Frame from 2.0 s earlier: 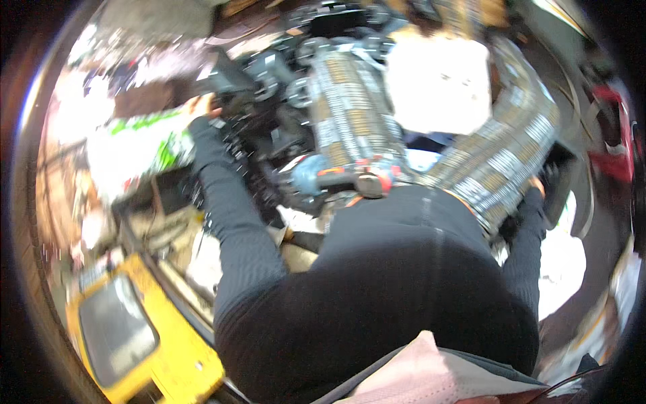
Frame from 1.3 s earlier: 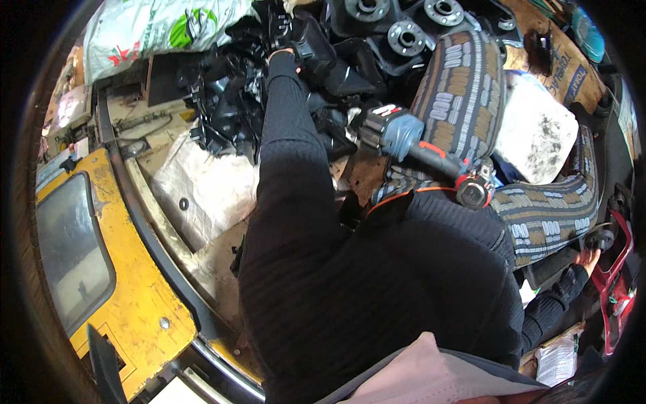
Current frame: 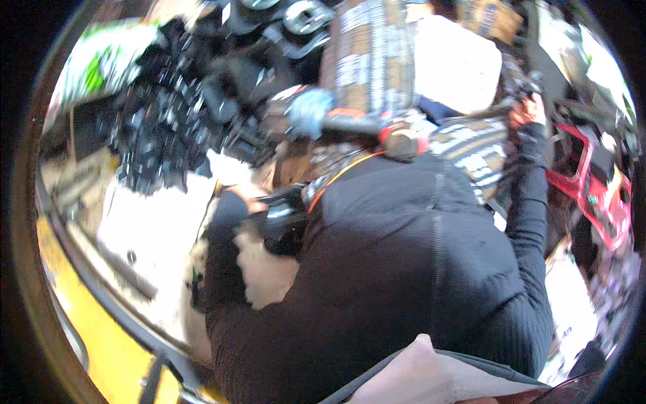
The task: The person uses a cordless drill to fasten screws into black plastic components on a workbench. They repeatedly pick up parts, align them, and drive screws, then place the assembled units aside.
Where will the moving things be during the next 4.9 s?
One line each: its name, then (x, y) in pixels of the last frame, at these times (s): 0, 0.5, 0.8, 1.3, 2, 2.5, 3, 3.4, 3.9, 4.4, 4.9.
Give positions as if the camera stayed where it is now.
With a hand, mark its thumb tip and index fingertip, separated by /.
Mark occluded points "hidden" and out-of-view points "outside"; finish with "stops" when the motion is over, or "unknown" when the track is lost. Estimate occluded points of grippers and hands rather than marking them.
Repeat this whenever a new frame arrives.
blue and red cordless drill: (328, 118) (328, 118) (328, 118) (375, 124) (383, 108) (393, 90) (396, 93) (383, 94) (397, 107) (368, 41) (391, 22)
black square plastic horn: (283, 214) (485, 51) (439, 69) (438, 69) (438, 69) (438, 69) (438, 69) (438, 69) (438, 69) (437, 68) (454, 68)
round black flange with holes: (525, 86) (522, 93) (468, 74) (452, 67) (477, 67) (477, 67) (477, 67) (477, 67) (477, 67) (447, 70) (461, 65)
left hand: (265, 210)/(267, 202) (462, 53)/(492, 60) (420, 102)/(434, 88) (372, 123)/(397, 89) (418, 110)/(433, 70) (420, 92)/(456, 61) (424, 50)/(450, 59) (424, 99)/(430, 62) (441, 111)/(443, 65) (405, 58)/(405, 42) (423, 38)/(439, 32)
right hand: (531, 93)/(527, 106) (528, 100)/(519, 106) (476, 75)/(475, 77) (456, 63)/(468, 85) (474, 101)/(472, 81) (470, 101)/(460, 83) (469, 93)/(454, 77) (472, 89)/(462, 78) (468, 87)/(457, 80) (454, 78)/(451, 79) (463, 72)/(456, 72)

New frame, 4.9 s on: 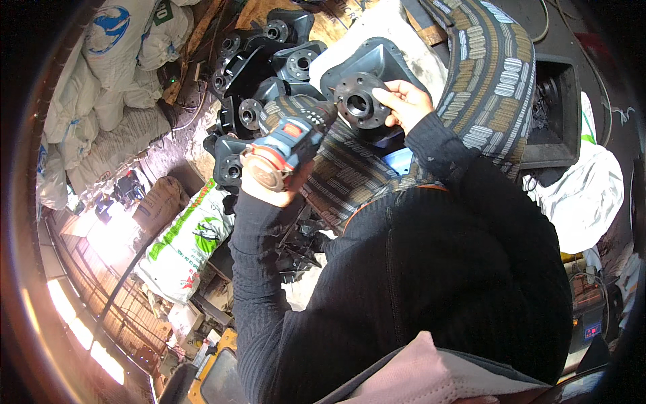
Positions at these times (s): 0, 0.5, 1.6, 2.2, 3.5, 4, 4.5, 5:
blue and red cordless drill: (288, 143) (278, 132) (293, 137) (345, 201) (311, 155) (317, 131) (326, 125) (315, 109)
black square plastic horn: (371, 89) (372, 86) (370, 86) (373, 88) (375, 79) (368, 77) (373, 79) (376, 73)
left hand: (300, 161)/(299, 140) (291, 158)/(283, 133) (316, 164)/(301, 141) (353, 205)/(362, 171) (321, 177)/(310, 140) (326, 157)/(316, 126) (328, 142)/(316, 101) (312, 135)/(318, 120)
right hand: (376, 92)/(378, 88) (370, 88)/(373, 85) (387, 82)/(389, 74) (418, 115)/(407, 92) (386, 66)/(391, 74) (384, 66)/(378, 69) (380, 74)/(376, 78) (377, 73)/(380, 77)

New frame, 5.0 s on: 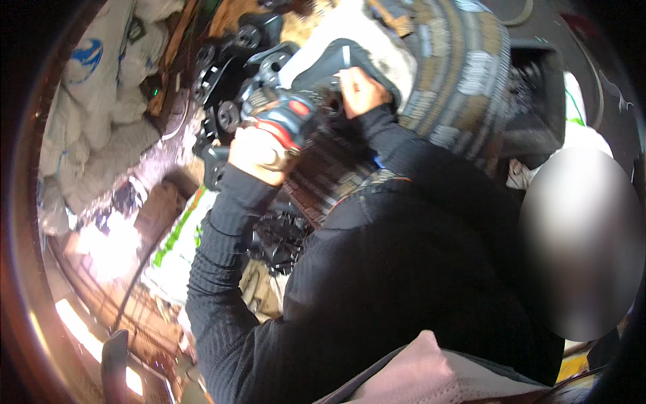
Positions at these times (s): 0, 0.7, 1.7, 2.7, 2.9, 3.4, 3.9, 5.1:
blue and red cordless drill: (283, 123) (309, 195) (302, 192) (303, 179) (307, 176) (301, 186) (293, 232) (280, 231)
handful of small silver screws: hidden hidden hidden (482, 161) (482, 164) (482, 164) (454, 149) (367, 164)
left hand: (282, 148)/(287, 133) (306, 204)/(295, 186) (309, 205)/(293, 196) (310, 201)/(300, 187) (310, 199)/(302, 185) (307, 201)/(301, 190) (311, 239)/(305, 234) (304, 239)/(293, 226)
right hand: (341, 77)/(345, 80) (481, 157)/(481, 150) (467, 135)/(470, 131) (480, 151)/(476, 147) (479, 151)/(477, 150) (484, 146)/(478, 153) (455, 117)/(448, 134) (345, 154)/(333, 149)

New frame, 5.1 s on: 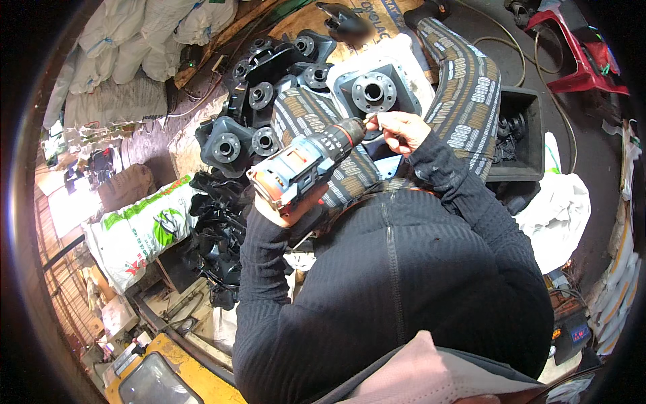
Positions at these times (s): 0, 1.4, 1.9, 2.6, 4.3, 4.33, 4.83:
blue and red cordless drill: (303, 165) (313, 161) (315, 148) (326, 156) (322, 169) (323, 169) (316, 158)
handful of small silver screws: (397, 138) (409, 135) (412, 108) hidden (402, 133) stops
left hand: (322, 185)/(320, 161) (323, 173)/(316, 135) (318, 153)/(311, 136) (329, 142)/(332, 124) (345, 176)/(351, 158) (343, 175)/(350, 157) (341, 166)/(348, 142)
right hand: (383, 122)/(370, 120) (405, 111)/(390, 115) (410, 86)/(399, 83) (387, 96)/(384, 95) (400, 113)/(386, 112) stops

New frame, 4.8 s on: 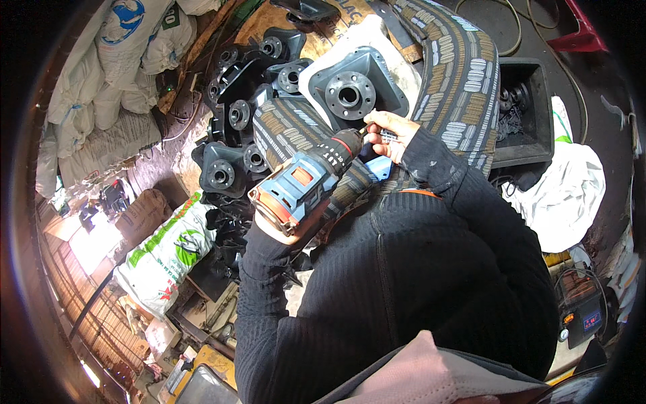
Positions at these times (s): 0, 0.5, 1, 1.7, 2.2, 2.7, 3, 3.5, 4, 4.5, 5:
blue and red cordless drill: (303, 182) (318, 169) (338, 168) (344, 144) (348, 194) (328, 205) stops
black square plastic horn: (356, 90) (356, 90) (352, 92) (350, 91) (354, 96) (222, 153) (223, 102) hidden hidden hidden hidden
round black flange with holes: (350, 96) (350, 96) (348, 101) (349, 98) (356, 95) (201, 139) (211, 93) hidden hidden hidden hidden
black square plastic horn: hidden hidden hidden hidden hidden hidden hidden (340, 287) (375, 273) (337, 267) (312, 96)
left hand: (322, 200)/(323, 177) (325, 174)/(322, 146) (343, 155)/(332, 129) (346, 162)/(338, 127) (320, 214)/(308, 180) (209, 166)/(220, 168) (208, 116)/(220, 117) (276, 218)/(281, 219) (391, 253)/(391, 252) (318, 260)/(318, 257) (259, 91)/(257, 81)
right hand: (378, 113)/(368, 121) (376, 110)/(367, 114) (371, 96)/(366, 101) (372, 95)/(371, 101) (376, 83)/(375, 85) (366, 73)/(352, 81) (448, 78)/(433, 67) (419, 74)/(404, 62) (353, 70)/(341, 69) (515, 24)/(500, 23) (427, 42)/(433, 35)

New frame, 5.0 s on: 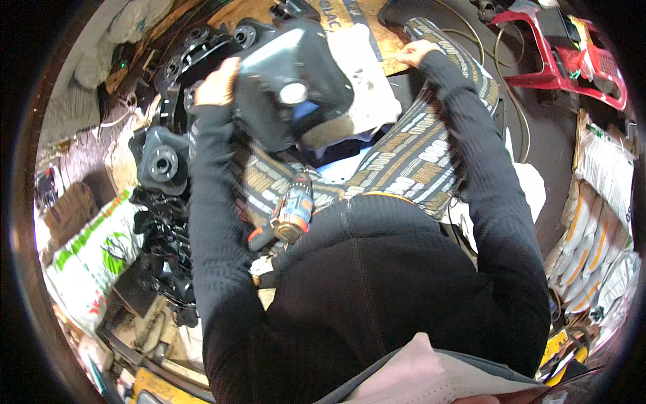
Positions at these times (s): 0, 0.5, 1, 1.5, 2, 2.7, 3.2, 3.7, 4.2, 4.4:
blue and red cordless drill: (291, 212) (291, 212) (291, 212) (291, 212) (291, 212) (291, 212) (296, 199) (298, 201) (297, 202) (266, 202)
black square plastic horn: (291, 89) (330, 89) stops
round black flange with holes: hidden hidden hidden hidden (472, 132) (491, 95) (328, 81) stops
left hand: (228, 75)/(227, 65) (236, 119)/(228, 105) (217, 187)/(210, 179) (242, 176)/(236, 165) (240, 178)/(242, 172) (263, 194)/(264, 178) (283, 218)/(283, 184) (287, 214)/(286, 181) (289, 218)/(287, 184) (280, 217)/(287, 193)
right hand: (401, 63)/(407, 57) (397, 77)/(404, 78) (387, 82)/(395, 84) (404, 19)/(401, 27) (485, 136)/(479, 128) (505, 104)/(499, 100) (339, 69)/(344, 68) (334, 70)/(342, 67) (334, 61)/(338, 56) (375, 38)/(359, 41)

